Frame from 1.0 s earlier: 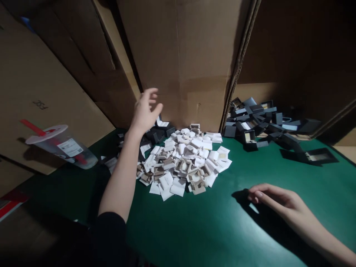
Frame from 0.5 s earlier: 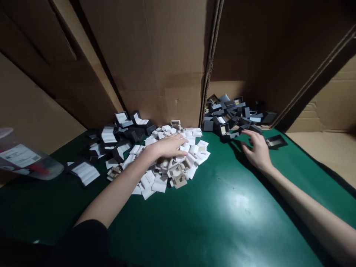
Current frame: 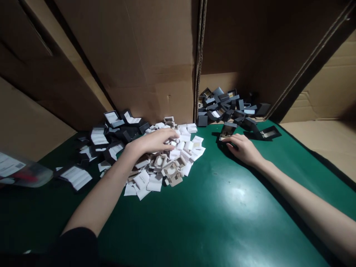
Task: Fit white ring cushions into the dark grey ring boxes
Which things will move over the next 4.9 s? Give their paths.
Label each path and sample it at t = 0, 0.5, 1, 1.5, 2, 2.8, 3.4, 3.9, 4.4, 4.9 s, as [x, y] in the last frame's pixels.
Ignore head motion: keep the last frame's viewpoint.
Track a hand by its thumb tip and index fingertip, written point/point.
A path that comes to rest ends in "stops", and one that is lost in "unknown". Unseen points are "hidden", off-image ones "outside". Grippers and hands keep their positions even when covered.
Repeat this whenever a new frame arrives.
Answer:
dark grey open ring box: [227, 133] [216, 142] stops
white ring cushion: hidden hidden [172, 142] [175, 131] [173, 129] hidden hidden hidden hidden hidden
left hand: [177, 148]/[180, 140] [175, 141]/[176, 139] [174, 143]/[173, 144] [174, 134]/[176, 131] [169, 133]/[172, 128] [168, 131]/[173, 126] [185, 141]/[188, 142] [186, 144]/[189, 147] [188, 145]/[190, 148] [189, 143]/[195, 140]
right hand: [228, 144]/[223, 143] [219, 156]/[212, 155] stops

